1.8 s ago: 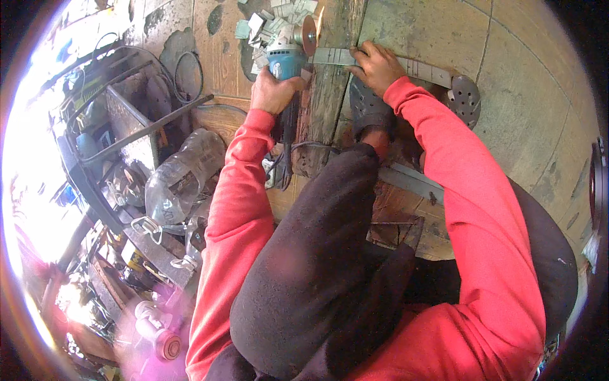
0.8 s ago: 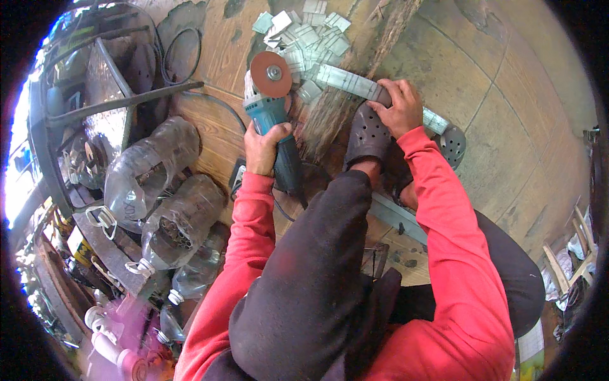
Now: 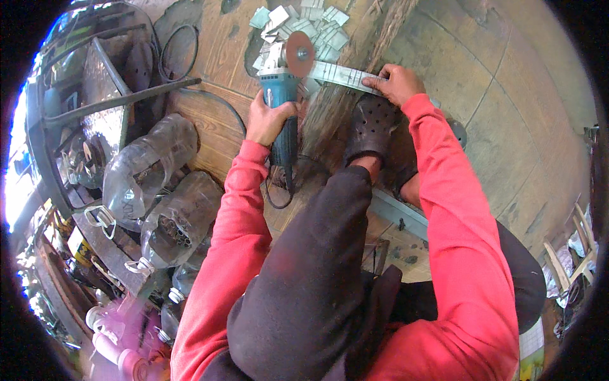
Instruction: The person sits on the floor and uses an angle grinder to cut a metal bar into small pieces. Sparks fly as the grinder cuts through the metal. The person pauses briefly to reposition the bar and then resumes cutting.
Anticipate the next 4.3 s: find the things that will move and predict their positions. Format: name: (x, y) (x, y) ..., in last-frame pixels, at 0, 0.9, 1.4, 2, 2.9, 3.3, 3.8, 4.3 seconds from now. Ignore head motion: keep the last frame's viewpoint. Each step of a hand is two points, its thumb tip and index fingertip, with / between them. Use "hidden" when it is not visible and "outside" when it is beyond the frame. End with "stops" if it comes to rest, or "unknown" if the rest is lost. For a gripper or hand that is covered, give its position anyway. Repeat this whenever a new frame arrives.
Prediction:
teal angle grinder: (280, 91) (293, 86) (292, 85) (293, 80) (292, 84) (291, 84) (290, 83) (288, 88)
left hand: (294, 104)/(286, 94) (305, 101)/(291, 90) (303, 99)/(292, 88) (306, 97)/(286, 84) (305, 98)/(283, 86) (305, 97)/(286, 84) (305, 98)/(284, 84) (303, 103)/(283, 87)
right hand: (363, 82)/(383, 82) (355, 76)/(369, 78) (354, 76)/(367, 76) (358, 75)/(370, 75) (357, 74)/(371, 76) (355, 75)/(370, 76) (353, 78)/(370, 75) (349, 75)/(369, 75)

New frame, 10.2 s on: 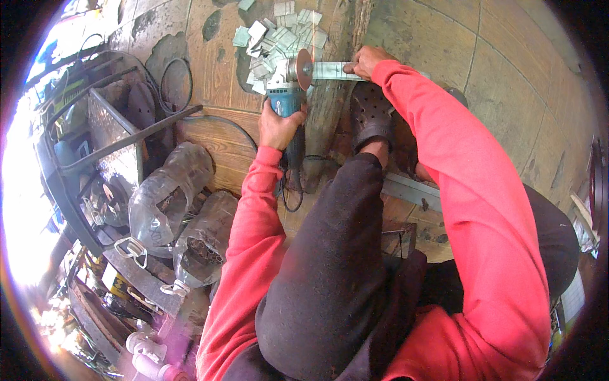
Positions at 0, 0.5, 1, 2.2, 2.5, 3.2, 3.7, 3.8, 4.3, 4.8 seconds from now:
teal angle grinder: (285, 102) (283, 101) (283, 97) (284, 98) (284, 100) (274, 104) (286, 93) (287, 92) stops
left hand: (302, 110)/(282, 101) (303, 111)/(280, 100) (303, 108)/(281, 98) (303, 107)/(281, 99) (303, 110)/(277, 100) (289, 115)/(277, 103) (302, 104)/(287, 93) (298, 103)/(287, 92) (299, 102)/(287, 92) (305, 99)/(284, 89)

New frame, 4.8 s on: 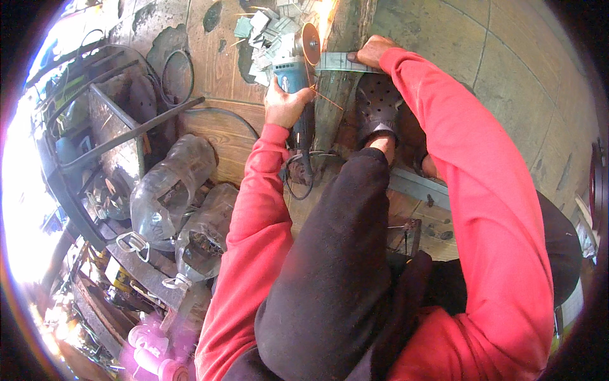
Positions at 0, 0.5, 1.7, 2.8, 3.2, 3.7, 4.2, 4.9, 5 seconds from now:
teal angle grinder: (292, 79) (291, 91) (291, 90) (291, 85) (289, 93) (289, 93) (291, 80) stops
left hand: (309, 91)/(287, 80) (306, 101)/(286, 90) (307, 101)/(285, 90) (306, 97)/(283, 87) (306, 104)/(282, 92) (306, 104)/(283, 92) (308, 93)/(282, 82) stops

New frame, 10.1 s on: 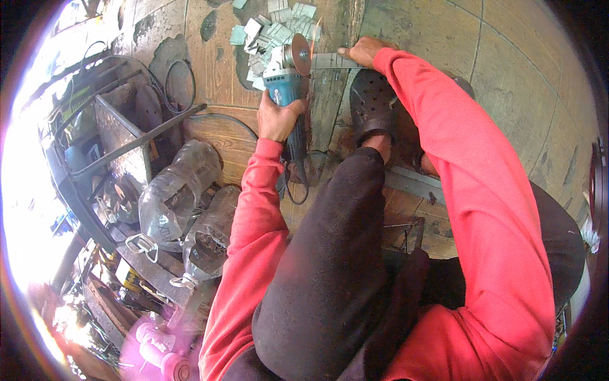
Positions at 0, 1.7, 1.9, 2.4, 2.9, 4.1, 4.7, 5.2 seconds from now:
teal angle grinder: (284, 91) (286, 90) (287, 88) (287, 87) (287, 85) (285, 86) (282, 89) (283, 78)
right hand: (337, 52)/(357, 52) (355, 77)/(349, 55) (355, 76)/(349, 55) stops

